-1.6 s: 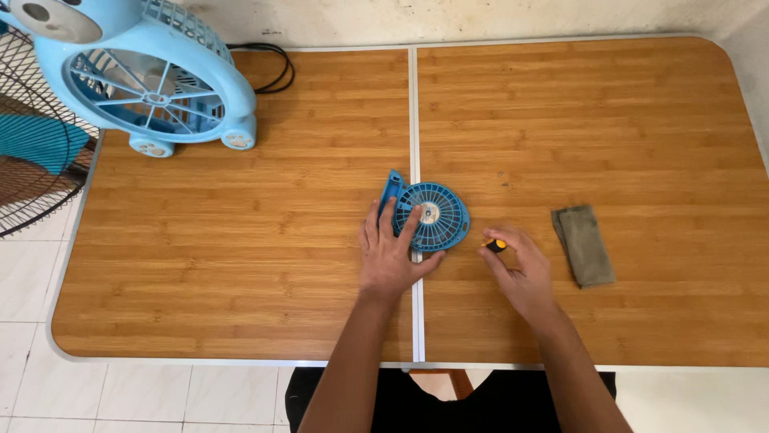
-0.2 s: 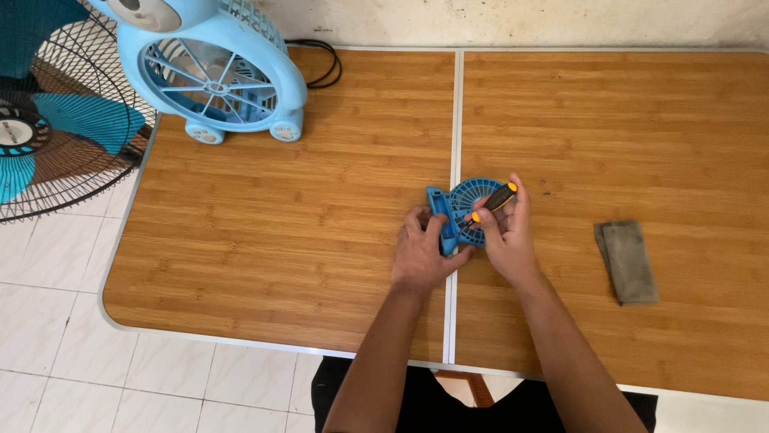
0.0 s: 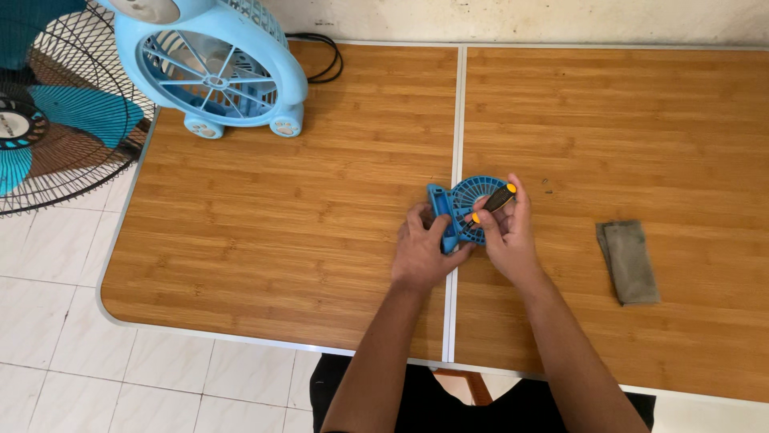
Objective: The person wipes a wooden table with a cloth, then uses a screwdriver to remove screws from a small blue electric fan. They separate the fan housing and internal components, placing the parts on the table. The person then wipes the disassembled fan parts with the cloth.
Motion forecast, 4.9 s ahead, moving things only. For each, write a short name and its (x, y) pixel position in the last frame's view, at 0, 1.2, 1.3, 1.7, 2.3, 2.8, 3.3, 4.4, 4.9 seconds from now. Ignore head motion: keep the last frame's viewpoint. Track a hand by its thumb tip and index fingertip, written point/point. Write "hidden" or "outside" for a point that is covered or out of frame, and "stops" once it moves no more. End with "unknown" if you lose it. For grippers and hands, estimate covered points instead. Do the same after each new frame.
black and yellow screwdriver: (490, 203) (476, 215) (472, 218) (471, 223) (464, 222) (460, 222) (465, 223) stops
right hand: (481, 213)/(510, 175) (457, 223)/(470, 202) (456, 228)/(468, 202) (464, 235)/(462, 217) (460, 236)/(452, 206) (457, 234)/(448, 203) (456, 236)/(452, 206) stops

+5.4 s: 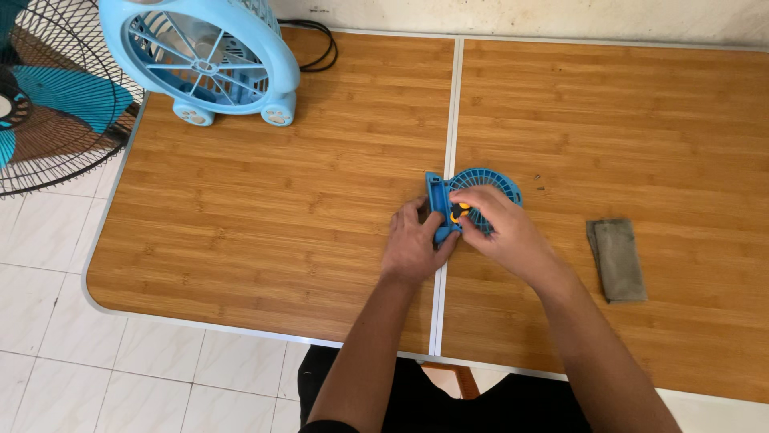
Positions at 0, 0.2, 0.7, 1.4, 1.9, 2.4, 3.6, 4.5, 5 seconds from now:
right hand: (456, 225)/(450, 201) (449, 232)/(451, 212) (462, 218)/(456, 193) (460, 221)/(452, 195) (459, 223)/(447, 197) (468, 221)/(448, 190) (470, 217)/(451, 186) (461, 211)/(461, 175) (464, 216)/(450, 186)

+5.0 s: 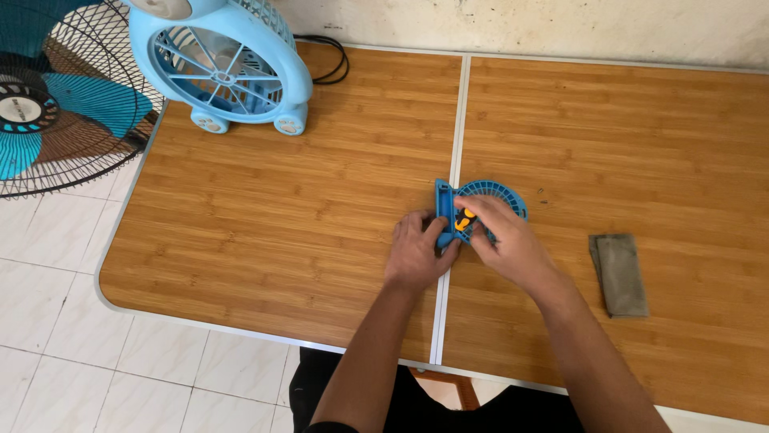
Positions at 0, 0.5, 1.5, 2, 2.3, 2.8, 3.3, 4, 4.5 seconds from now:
black and yellow screwdriver: (465, 220) (467, 222) (478, 265) hidden hidden hidden (506, 267) stops
right hand: (469, 228)/(455, 198) (462, 236)/(456, 212) (479, 275)/(475, 256) (462, 237)/(459, 225) (461, 238)/(462, 219) (458, 237)/(460, 220) (548, 225)/(551, 218) (551, 218)/(558, 214) (535, 250)/(545, 235)

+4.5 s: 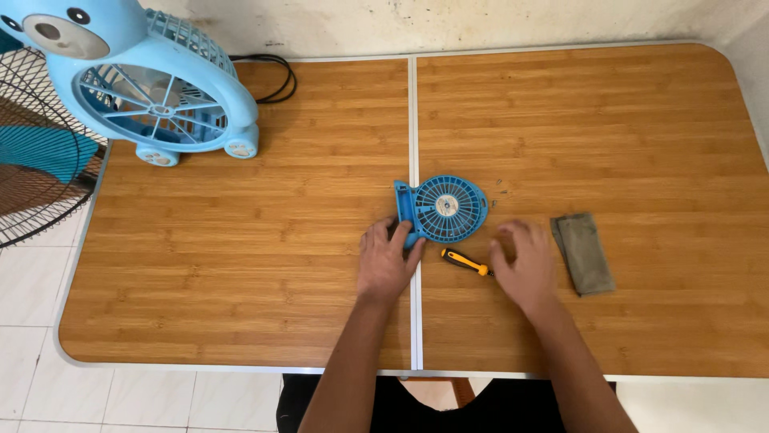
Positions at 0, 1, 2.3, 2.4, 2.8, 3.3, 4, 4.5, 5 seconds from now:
small blue fan: (440, 209) (436, 234) (421, 246) (416, 248) (410, 253) stops
black and yellow screwdriver: (471, 263) (500, 244) (498, 240) (494, 243) (459, 252) (448, 247) (436, 253) (426, 258) (416, 260)
left hand: (422, 242)/(409, 223) (446, 289)/(427, 269) (430, 303)/(411, 236) (429, 295)/(404, 239) (424, 289)/(397, 250) (424, 289)/(399, 247) stops
right hand: (495, 244)/(503, 228) (495, 260)/(496, 249) (490, 251)/(489, 244) (484, 255)/(483, 246) (445, 265)/(448, 251) (440, 265)/(441, 243) (423, 270)/(430, 243) (418, 276)/(415, 253) (412, 276)/(392, 251)

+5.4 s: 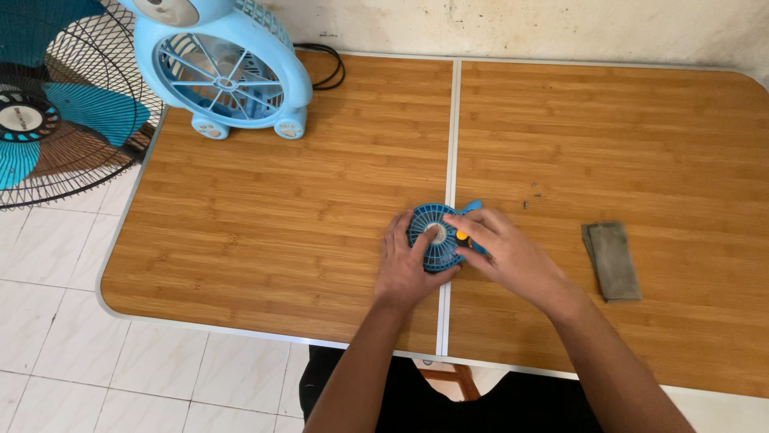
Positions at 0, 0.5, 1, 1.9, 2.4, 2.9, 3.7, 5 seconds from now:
black and yellow screwdriver: (463, 238) (468, 243) (476, 239) (491, 239) (493, 237) (493, 239) (497, 248) (490, 245)
right hand: (459, 253)/(446, 221) (462, 253)/(452, 232) (473, 242)/(466, 214) (484, 245)/(481, 216) (490, 245)/(484, 218) (493, 249)/(478, 224) (490, 263)/(477, 231) (486, 259)/(478, 235)

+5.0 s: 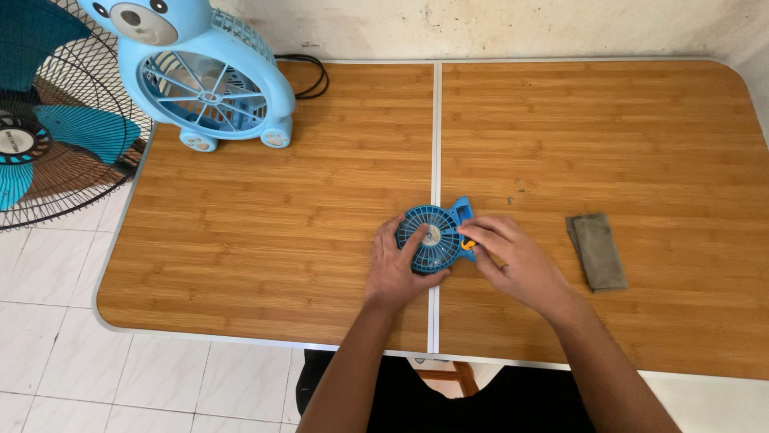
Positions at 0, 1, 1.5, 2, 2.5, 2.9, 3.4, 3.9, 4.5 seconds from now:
small blue fan: (437, 238) (439, 237) (438, 236) (438, 235) (438, 233) (436, 225) stops
black and yellow screwdriver: (469, 243) (499, 247) hidden hidden hidden hidden (553, 228) stops
small metal screw: hidden hidden hidden hidden (508, 222) (516, 210) stops
left hand: (445, 278)/(426, 227) (445, 277)/(426, 226) (446, 277)/(428, 226) (446, 276)/(429, 224) (447, 273)/(424, 225) (444, 259)/(420, 212) stops
right hand: (472, 258)/(462, 235) (486, 238)/(473, 219) (466, 256)/(468, 244) (466, 253)/(471, 248) (512, 224)/(515, 219) (523, 212)/(525, 208) (537, 212)/(542, 200) (524, 237)/(528, 226) (446, 259)/(432, 195)

